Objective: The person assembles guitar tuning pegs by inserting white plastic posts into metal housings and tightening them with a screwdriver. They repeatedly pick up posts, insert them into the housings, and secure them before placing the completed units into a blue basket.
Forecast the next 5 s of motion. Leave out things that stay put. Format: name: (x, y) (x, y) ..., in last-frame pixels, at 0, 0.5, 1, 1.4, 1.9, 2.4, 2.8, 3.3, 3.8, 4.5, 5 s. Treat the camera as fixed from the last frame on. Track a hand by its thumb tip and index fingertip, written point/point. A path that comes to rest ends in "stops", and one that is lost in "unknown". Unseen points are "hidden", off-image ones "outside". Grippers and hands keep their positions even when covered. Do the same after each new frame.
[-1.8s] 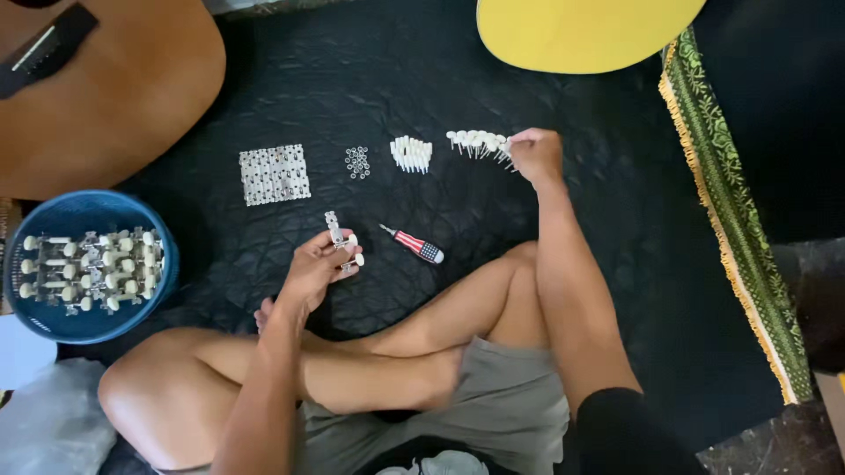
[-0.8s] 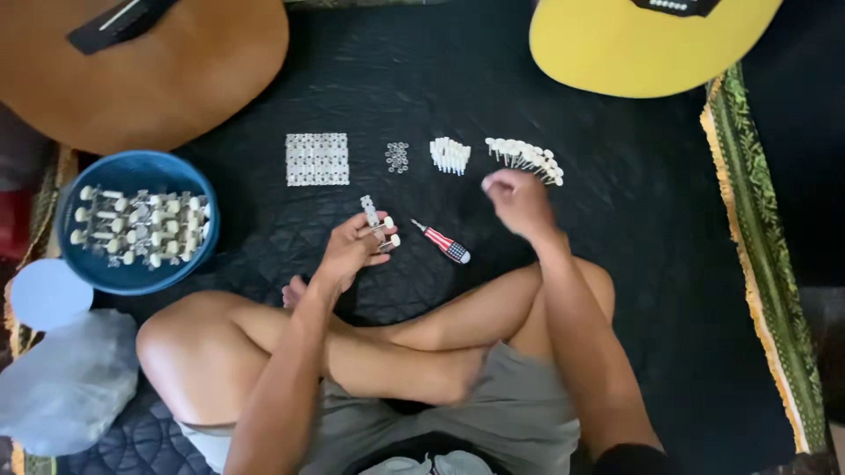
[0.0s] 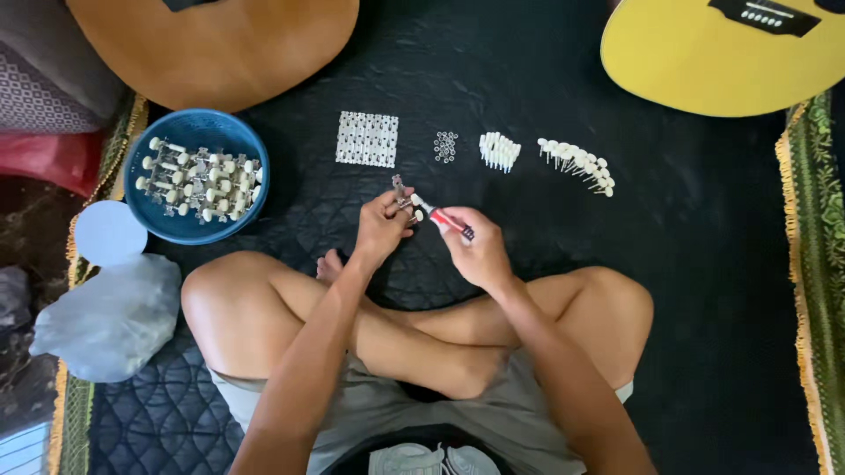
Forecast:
American flag screwdriver: (446, 219) (440, 225) (433, 237) (428, 237) (423, 235) (436, 225) (446, 220) (435, 221) (433, 222) (444, 224) (433, 219)
right hand: (444, 226)/(443, 210) (435, 230)/(436, 217) (436, 229)/(434, 235) (430, 214)/(434, 250) (427, 228)/(415, 235) (430, 228)/(432, 210) (444, 225)/(449, 208) (435, 230)/(440, 208) (453, 217)/(451, 215) (443, 228)/(450, 208) (446, 219)/(449, 217)

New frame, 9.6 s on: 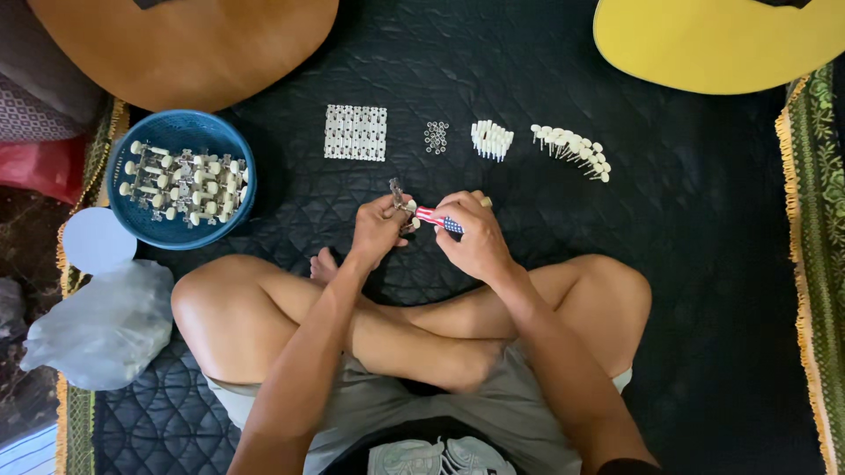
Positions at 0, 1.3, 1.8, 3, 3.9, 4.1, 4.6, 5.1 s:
metal tuner mounting plate: (397, 201) (397, 200) (399, 202) (405, 206) (401, 205) (407, 213) (423, 233) (423, 236)
American flag screwdriver: (434, 218) (437, 218) (438, 217) (443, 216) (443, 250) stops
white-knobbed tuning key: (411, 205) (410, 205) (412, 207) (416, 210) (414, 210) (419, 218) (423, 225) (426, 232)
left hand: (405, 212)/(411, 200) (405, 212)/(410, 201) (404, 215)/(412, 201) (412, 217)/(418, 205) (412, 212)/(415, 205) (419, 220)/(421, 213) (423, 244)/(432, 236) (429, 247)/(435, 240)
right hand: (441, 227)/(432, 218) (442, 227)/(435, 216) (444, 219)/(441, 211) (449, 212)/(448, 213) (455, 248)/(450, 246) (446, 219)/(441, 212) (432, 232)/(430, 237) (433, 235)/(432, 242)

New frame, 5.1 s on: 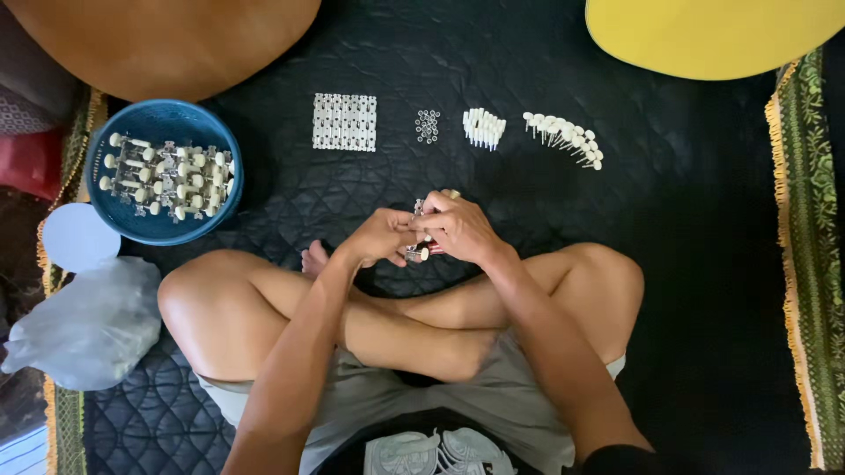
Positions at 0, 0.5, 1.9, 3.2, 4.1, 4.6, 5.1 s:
metal tuner mounting plate: (416, 227) (411, 224) (420, 213) (406, 204) stops
white-knobbed tuning key: (418, 223) (422, 229) (430, 222) (417, 211) (413, 206) (423, 193) (590, 149)
left hand: (422, 238)/(428, 231) (421, 233)/(424, 226) (427, 228)/(433, 211) (417, 214)/(422, 204) (409, 215)/(412, 190) (418, 217)/(420, 201) (412, 213)/(415, 202)
right hand: (426, 225)/(425, 232) (422, 209)/(421, 205) (422, 204)/(422, 201) (501, 141)/(502, 132) (417, 210)/(412, 200) (427, 193)/(422, 195) (597, 149)/(591, 146)

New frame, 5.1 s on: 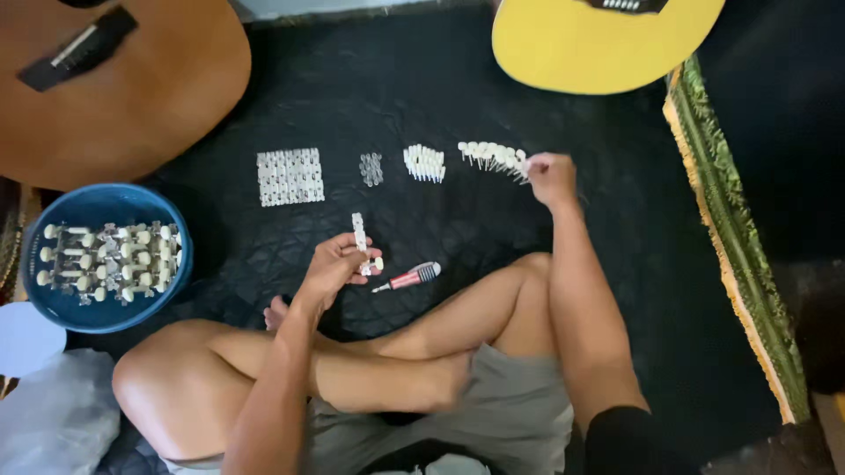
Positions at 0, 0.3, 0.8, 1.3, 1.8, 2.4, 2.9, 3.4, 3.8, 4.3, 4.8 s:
metal tuner mounting plate: (360, 241) (360, 239) (361, 239) (358, 232) (343, 220) (327, 225) (326, 217) (334, 220) (339, 223) stops
American flag screwdriver: (409, 277) (409, 277) (409, 277) (409, 277) (395, 262) (374, 254) (374, 255) (370, 257) (367, 269) (372, 264) (357, 257)
white-knobbed tuning key: (526, 165) (521, 162) (519, 153) (521, 167) (524, 183) hidden hidden hidden hidden hidden hidden
left hand: (370, 252)/(372, 241) (371, 250)/(370, 239) (371, 250)/(371, 240) (372, 256)/(366, 228) (362, 249)/(349, 214) (345, 241)/(341, 229) (348, 240)/(346, 222) (353, 241)/(348, 224) (346, 242)/(347, 227) (345, 246)/(346, 235) (341, 247)/(346, 237)
right hand: (532, 164)/(526, 162) (523, 165)/(521, 157) (521, 158)/(515, 154) (503, 167)/(494, 167) (410, 270)/(406, 267) (373, 265)/(373, 244) (371, 264)/(372, 246) (372, 260)/(371, 256) (367, 261)/(357, 267) (363, 267)/(357, 254) (367, 274)/(357, 253)

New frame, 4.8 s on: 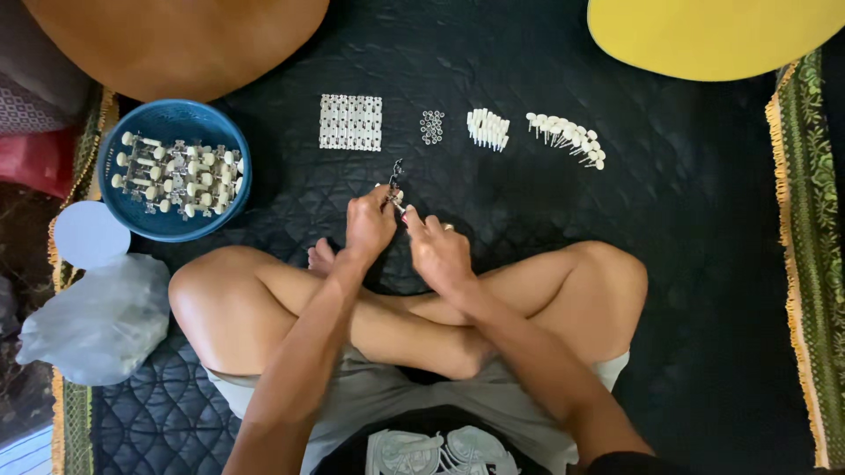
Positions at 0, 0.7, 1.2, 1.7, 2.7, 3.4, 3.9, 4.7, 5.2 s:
American flag screwdriver: (407, 212) (411, 224) (411, 224) (412, 218) (422, 210) stops
right hand: (414, 231)/(408, 208) (410, 215)/(407, 209) (400, 226)/(398, 210) (410, 228)/(399, 218) (417, 220)/(428, 198) (424, 221)/(426, 198) (425, 207)/(439, 193) (426, 206)/(436, 196) (423, 216)/(428, 199)

